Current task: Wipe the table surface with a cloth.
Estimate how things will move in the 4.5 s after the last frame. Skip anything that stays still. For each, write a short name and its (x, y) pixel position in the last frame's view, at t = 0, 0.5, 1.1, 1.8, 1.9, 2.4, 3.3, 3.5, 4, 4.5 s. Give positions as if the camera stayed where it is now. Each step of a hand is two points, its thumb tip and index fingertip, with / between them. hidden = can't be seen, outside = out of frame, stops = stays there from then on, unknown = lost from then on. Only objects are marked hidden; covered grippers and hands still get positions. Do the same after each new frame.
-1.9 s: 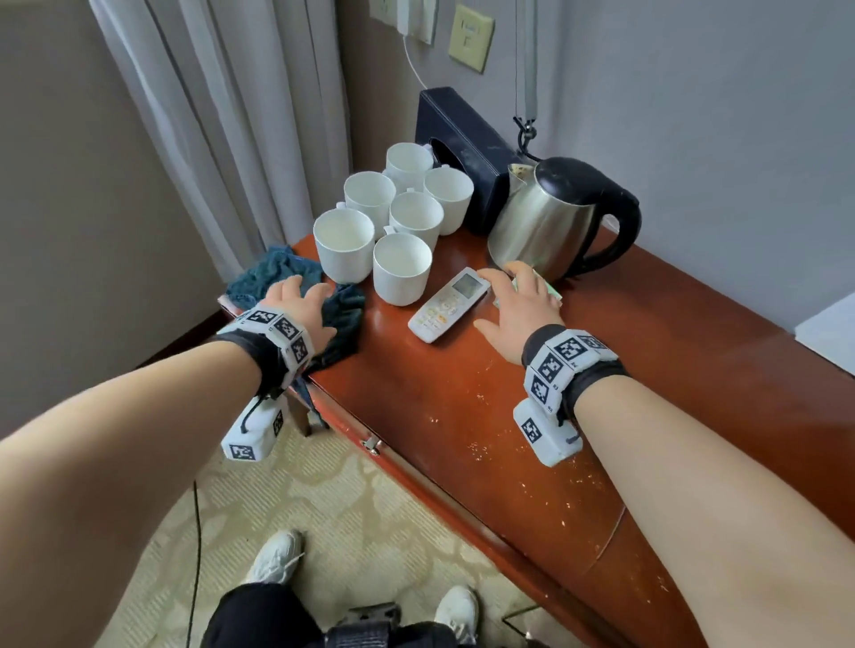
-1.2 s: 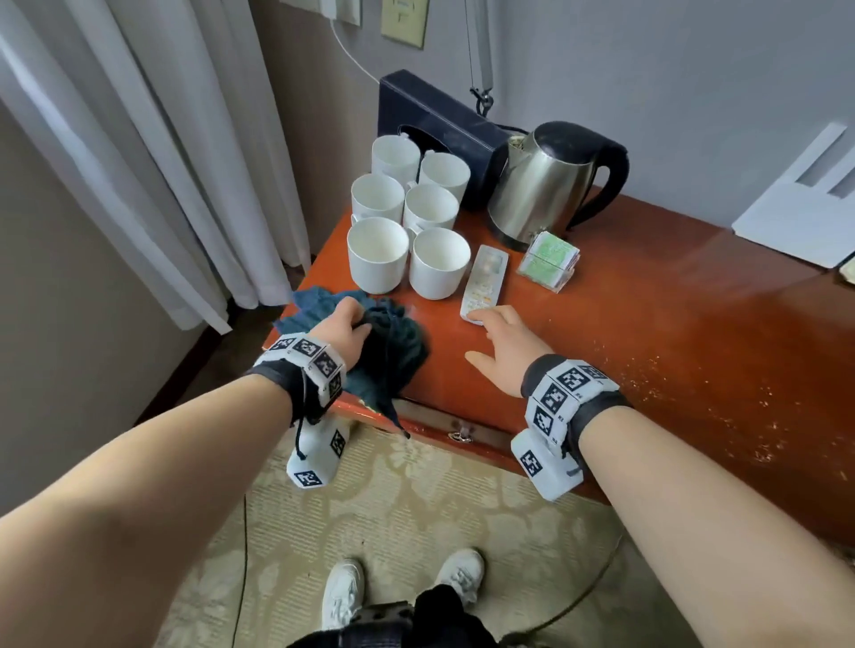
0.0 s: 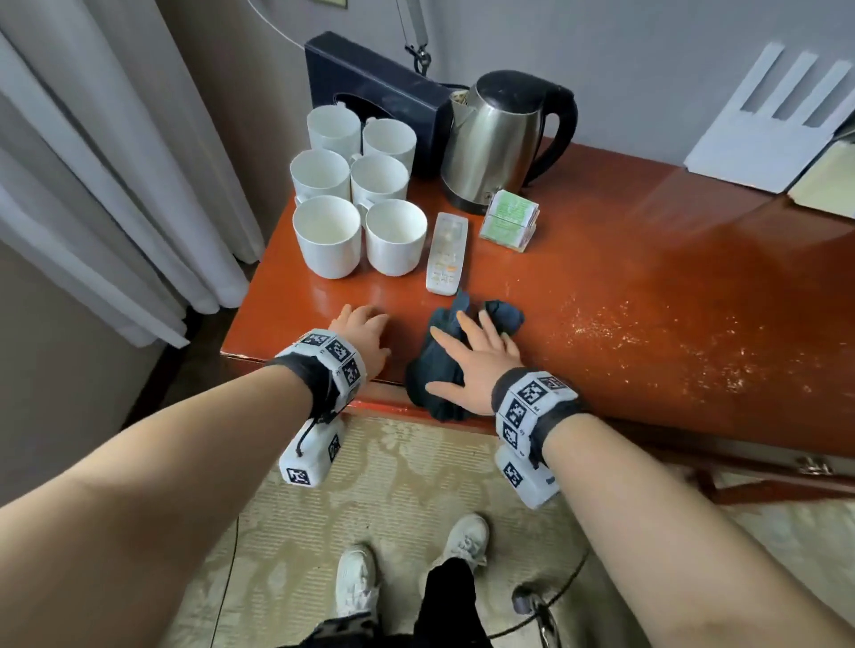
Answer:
dark teal cloth: (452, 354) (516, 373) (493, 317) (505, 315) (506, 316) (608, 371) (551, 346) (541, 284) (534, 311) (553, 320)
left hand: (387, 348)/(385, 311) (423, 350)/(397, 305) (424, 350)/(397, 304) (424, 349)/(397, 304) (423, 349)/(397, 304) (492, 363)/(435, 300) stops
right hand: (427, 382)/(431, 325) (511, 413)/(496, 367) (465, 343)/(475, 324) (510, 342)/(511, 310) (477, 346)/(487, 315) (600, 362)/(609, 349) (554, 341)/(542, 327) (553, 266)/(546, 248) (540, 324)/(525, 302) (559, 325)/(544, 308)

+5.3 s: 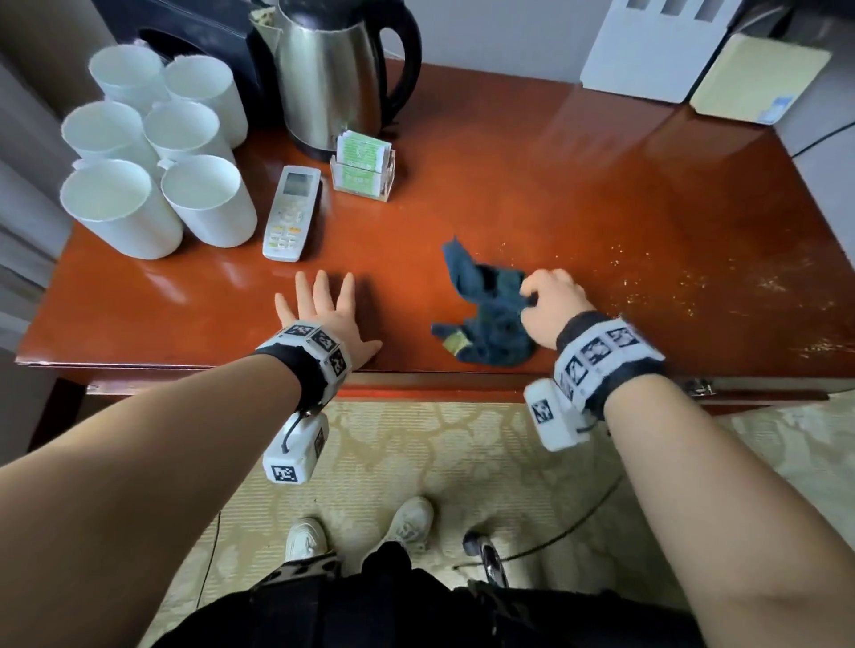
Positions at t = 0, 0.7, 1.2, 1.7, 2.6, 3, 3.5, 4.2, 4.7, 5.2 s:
dark teal cloth: (490, 310) (573, 335) (569, 340) (531, 299) (486, 284) (411, 224) (447, 258) (520, 285) (515, 304) (547, 311)
left hand: (383, 339)/(348, 273) (437, 354)/(401, 272) (438, 355)/(404, 274) (437, 354)/(402, 274) (435, 357)/(400, 274) (435, 356)/(399, 273) (435, 355)/(400, 273) (434, 356)/(398, 272) (437, 356)/(402, 275) (457, 330)/(448, 267)
right hand: (532, 306)/(520, 288) (582, 333)/(586, 297) (572, 363)/(580, 338) (568, 278)/(570, 252) (493, 300)/(494, 274) (416, 227)/(407, 195) (451, 241)/(436, 232) (552, 300)/(517, 263) (558, 286)/(566, 250) (527, 325)/(524, 295)

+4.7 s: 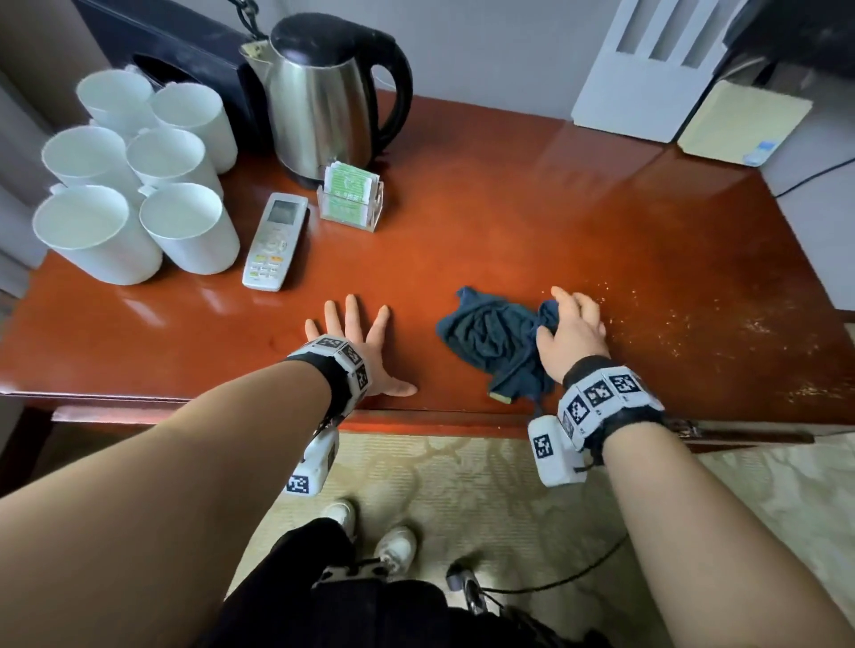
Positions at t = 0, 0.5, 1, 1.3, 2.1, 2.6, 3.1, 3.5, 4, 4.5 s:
dark teal cloth: (498, 341) (530, 349) (617, 334) (558, 337) (572, 264) (575, 277) (555, 293) (561, 291) (603, 321) (649, 338)
left hand: (416, 392)/(385, 307) (437, 367)/(432, 301) (509, 359)/(484, 299) (510, 358)/(487, 299) (510, 359)/(484, 301) (506, 359)/(483, 302) (507, 360)/(484, 302) (506, 359)/(483, 301) (553, 347)/(537, 279) (578, 370)/(571, 309)
right hand: (541, 326)/(551, 288) (510, 363)/(508, 331) (654, 325)/(647, 289) (573, 330)/(578, 287) (604, 252)/(596, 243) (557, 296)/(550, 273) (614, 278)/(600, 251) (541, 317)/(529, 285) (588, 343)/(578, 315) (650, 358)/(642, 331)

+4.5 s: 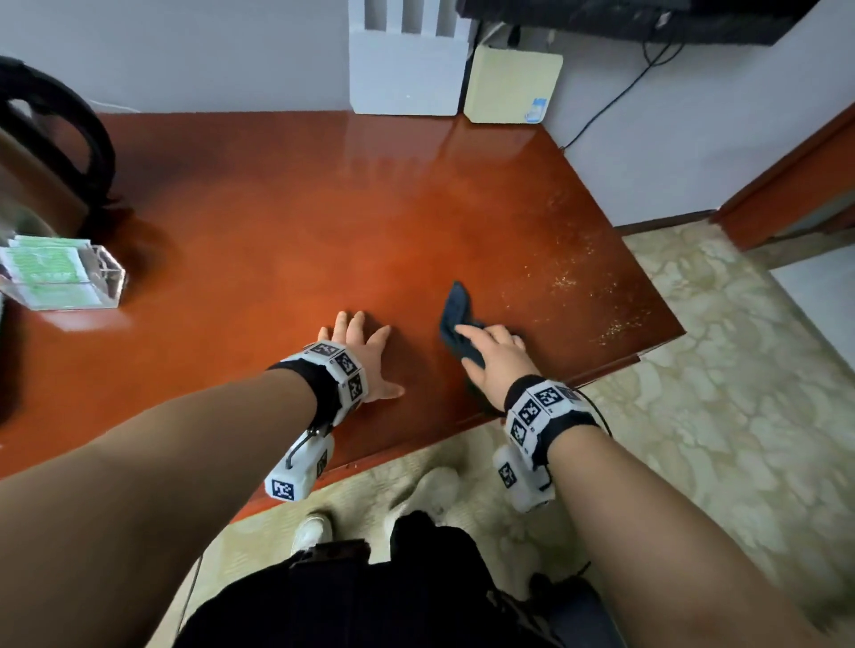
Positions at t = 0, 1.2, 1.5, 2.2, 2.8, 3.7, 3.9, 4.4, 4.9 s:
dark teal cloth: (464, 334) (590, 324) (557, 324) (605, 265) (505, 299) (560, 249) (554, 260) (495, 250) (503, 258)
left hand: (404, 390)/(387, 324) (531, 360)/(493, 311) (528, 361)/(490, 311) (527, 362)/(489, 312) (524, 362)/(484, 315) (525, 362)/(488, 312) (527, 362)/(489, 312) (457, 356)/(389, 307) (454, 357)/(383, 309)
right hand: (467, 355)/(458, 327) (617, 303)/(604, 289) (566, 350)/(547, 316) (619, 257)/(599, 243) (524, 311)/(499, 290) (596, 226)/(582, 237) (575, 256)/(571, 234) (507, 282)/(492, 239) (513, 278)/(497, 255)

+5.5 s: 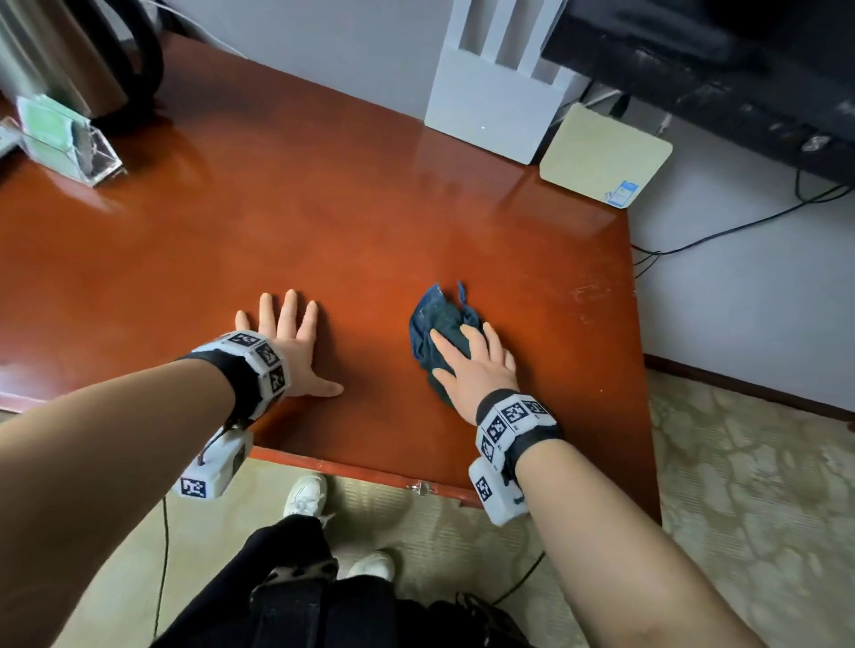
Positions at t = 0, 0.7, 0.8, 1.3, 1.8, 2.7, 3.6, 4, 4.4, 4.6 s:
dark teal cloth: (442, 334) (657, 380) (684, 367) (524, 291) (642, 316) (492, 250) (612, 244) (562, 260) (549, 286) (539, 325)
left hand: (349, 385)/(315, 301) (503, 352)/(485, 288) (501, 338)/(474, 278) (498, 338)/(473, 276) (497, 339)/(472, 277) (498, 338)/(471, 278) (498, 340)/(472, 277) (499, 339)/(472, 276) (498, 338)/(471, 276) (488, 349)/(476, 287)
right hand: (437, 362)/(434, 329) (660, 394)/(660, 369) (688, 376)/(689, 347) (522, 326)/(509, 287) (639, 311)/(636, 288) (516, 266)/(484, 236) (626, 228)/(617, 214) (561, 280)/(569, 244) (566, 307)/(550, 293) (560, 350)/(541, 332)

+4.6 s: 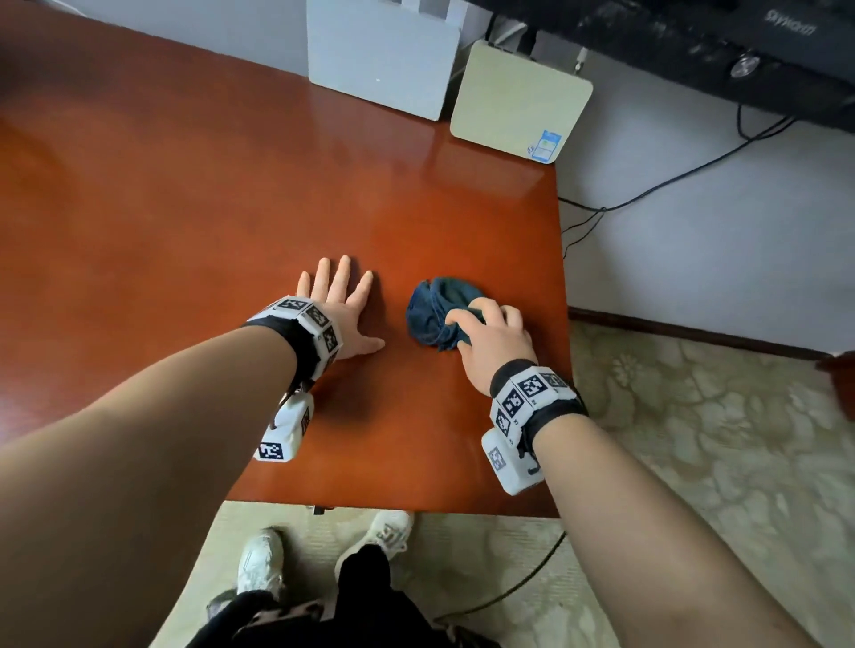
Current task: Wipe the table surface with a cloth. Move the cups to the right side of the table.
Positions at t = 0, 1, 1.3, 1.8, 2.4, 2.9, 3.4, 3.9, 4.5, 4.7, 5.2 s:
dark teal cloth: (442, 311) (124, 483) (83, 429) outside outside outside outside outside outside stops
left hand: (385, 344)/(370, 273) (37, 480)/(31, 383) (27, 460)/(3, 350) outside outside outside outside outside outside outside outside
right hand: (466, 337)/(446, 319) (143, 500)/(118, 468) (94, 429)/(62, 395) outside outside outside outside outside outside outside outside

